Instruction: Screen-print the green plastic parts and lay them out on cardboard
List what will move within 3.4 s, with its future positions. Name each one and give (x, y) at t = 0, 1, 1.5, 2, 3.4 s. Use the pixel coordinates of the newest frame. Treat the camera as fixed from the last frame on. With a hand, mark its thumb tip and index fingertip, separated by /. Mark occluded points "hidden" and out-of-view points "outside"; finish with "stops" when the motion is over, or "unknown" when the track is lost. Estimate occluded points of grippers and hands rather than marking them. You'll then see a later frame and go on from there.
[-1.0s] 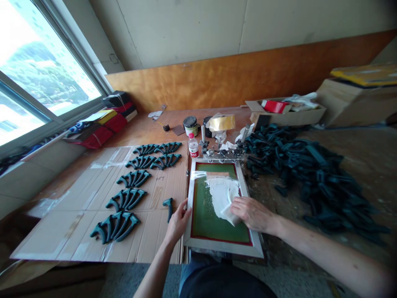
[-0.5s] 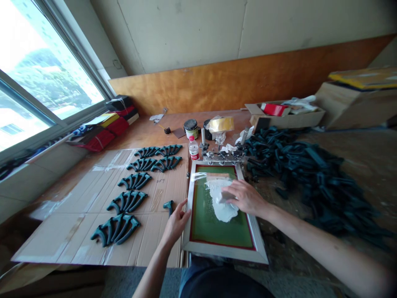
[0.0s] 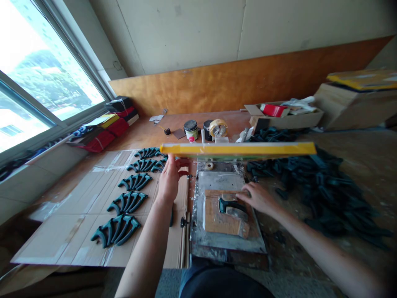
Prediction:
screen-printing frame with green mesh: (230, 152) (243, 148) (230, 147) (221, 208) (231, 150)
small squeegee: (221, 140) hidden hidden (221, 182) hidden
green plastic handle: (231, 204) (162, 212) (163, 214) stops
green plastic handle: hidden (269, 187) (227, 205) hidden (231, 205)
left hand: (171, 153)/(182, 154) (170, 213)/(167, 220) (168, 151)/(185, 158) (191, 210)/(188, 200) (172, 153)/(184, 153)
right hand: (240, 191)/(246, 192) (265, 191)/(266, 190) (234, 208)/(223, 203) (228, 183)/(227, 174) (237, 196)/(243, 197)

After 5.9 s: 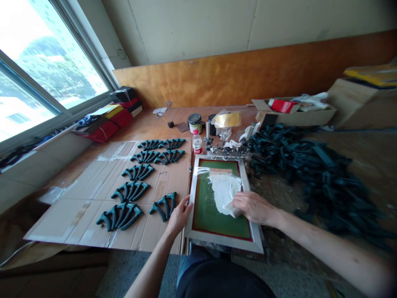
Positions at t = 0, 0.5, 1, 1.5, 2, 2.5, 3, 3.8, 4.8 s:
screen-printing frame with green mesh: (221, 200) (221, 200) (236, 154) (239, 140) stops
small squeegee: (234, 208) (233, 191) (228, 140) hidden hidden hidden (227, 174) (231, 214) hidden
green plastic handle: hidden hidden (233, 198) (206, 212) (153, 218) stops
green plastic handle: hidden hidden hidden hidden (284, 201) (228, 198) hidden hidden (224, 193)
left hand: (191, 203)/(191, 197) (193, 203)/(191, 196) (175, 151)/(187, 150) (210, 208)/(215, 213) (157, 213)/(161, 227) (170, 138)/(185, 136) (193, 207)/(188, 196) (192, 206)/(190, 200) (216, 195)/(221, 203)
right hand: (240, 205)/(238, 210) (231, 196)/(227, 192) (247, 177)/(251, 178) (225, 212)/(220, 211) (283, 207)/(284, 204) (231, 201)/(223, 197) (235, 176)/(234, 161) (239, 209)/(232, 210) (228, 199)/(230, 201)

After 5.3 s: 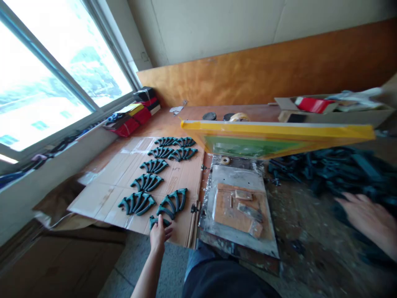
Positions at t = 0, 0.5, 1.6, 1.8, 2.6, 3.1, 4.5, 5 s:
small squeegee: hidden hidden hidden hidden (240, 176) (237, 200) hidden hidden
green plastic handle: (183, 198) (182, 197) (190, 168) (188, 163) (188, 169) stops
green plastic handle: (177, 199) (177, 200) (184, 167) stops
green plastic handle: (171, 204) (170, 202) (179, 166) stops
green plastic handle: (164, 211) (164, 208) (174, 166) (170, 167) (174, 169) stops
green plastic handle: (159, 222) (158, 216) (168, 170) stops
green plastic handle: hidden (295, 188) (241, 203) (237, 207) hidden hidden (241, 201) (213, 202)
left hand: (162, 215)/(167, 221) (178, 214)/(171, 209) (185, 175)/(181, 170) (189, 160)/(186, 156) (202, 198)/(199, 189) (201, 198)/(200, 190) (197, 153)/(204, 154) unknown

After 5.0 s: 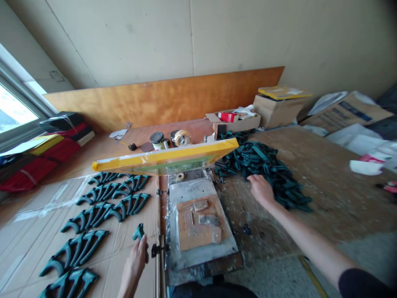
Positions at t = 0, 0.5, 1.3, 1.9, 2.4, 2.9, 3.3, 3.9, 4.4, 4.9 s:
screen-printing frame with green mesh: (174, 158) (174, 158) (189, 216) (190, 221) (190, 221) (180, 171) (174, 162) (174, 162) (174, 162) (188, 219)
small squeegee: hidden hidden (191, 174) (199, 228) (190, 202) (175, 155) stops
green plastic handle: (175, 227) (138, 249) stops
green plastic handle: hidden (222, 197) hidden hidden hidden (200, 214) (185, 221) (149, 242) (108, 267) (108, 267)
green plastic handle: hidden hidden hidden hidden hidden hidden hidden (285, 202) (196, 221) hidden
right hand: (252, 187)/(245, 184) (231, 198)/(223, 192) (217, 191)/(213, 187) (206, 220)/(203, 227) (193, 208)/(188, 202) (208, 203)/(212, 201) (193, 222)/(195, 223) (289, 200)/(283, 199) (199, 222)/(196, 220) (217, 192)/(212, 190)

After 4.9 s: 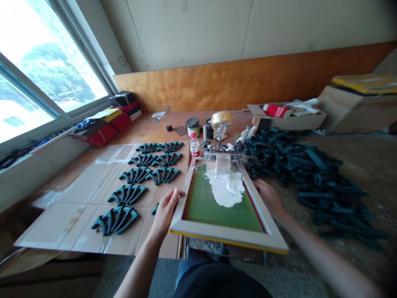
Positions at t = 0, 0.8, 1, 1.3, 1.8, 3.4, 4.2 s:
screen-printing frame with green mesh: (223, 198) (218, 201) (218, 201) (220, 203) (229, 140) (224, 192) (218, 200)
small squeegee: (223, 163) (224, 199) (228, 213) (224, 170) hidden (223, 162) (229, 197)
green plastic handle: hidden hidden hidden hidden (227, 197) (155, 215) (155, 215)
left hand: (179, 191)/(184, 192) (189, 208)/(188, 203) (189, 207)/(188, 202) (186, 200)/(184, 193) (180, 152)/(187, 153) (178, 182)/(186, 183) (190, 205)/(188, 199)
right hand: (250, 186)/(244, 182) (231, 201)/(225, 204) (233, 210)/(225, 211) (227, 170)/(224, 158) (232, 199)/(236, 200) (248, 188)/(244, 188) (232, 201)/(228, 205)

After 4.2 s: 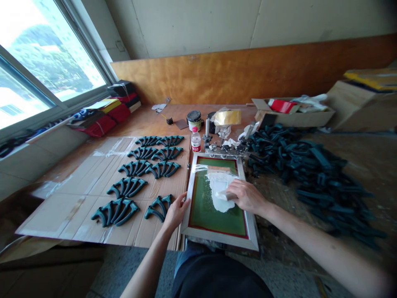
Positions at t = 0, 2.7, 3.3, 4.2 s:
screen-printing frame with green mesh: (218, 197) (224, 197) (219, 198) (236, 167)
small squeegee: (230, 194) (226, 161) (231, 206) (229, 146)
left hand: (190, 200)/(188, 195) (184, 187)/(187, 185) (188, 202)/(187, 195) (174, 152)/(185, 154)
right hand: (233, 199)/(229, 202) (253, 175)/(249, 169) (235, 202)/(233, 208) (248, 170)/(250, 169)

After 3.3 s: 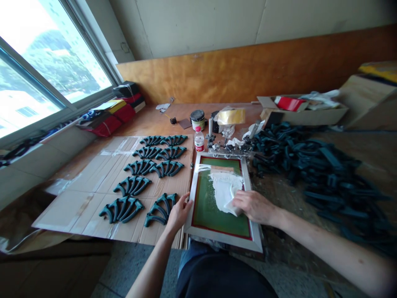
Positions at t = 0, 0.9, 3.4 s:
screen-printing frame with green mesh: (222, 198) (239, 167) (251, 143)
small squeegee: (235, 206) (233, 145) hidden
green plastic handle: (174, 199) (174, 199) (175, 188)
green plastic handle: (167, 203) hidden (170, 183)
green plastic handle: (161, 209) hidden (164, 181)
green plastic handle: (154, 219) hidden (157, 182)
green plastic handle: hidden (234, 197) (149, 188)
left hand: (191, 201)/(190, 195) (176, 152)/(188, 154) (170, 197)/(167, 187)
right hand: (239, 202)/(236, 208) (253, 170)/(254, 169) (253, 201)/(247, 191)

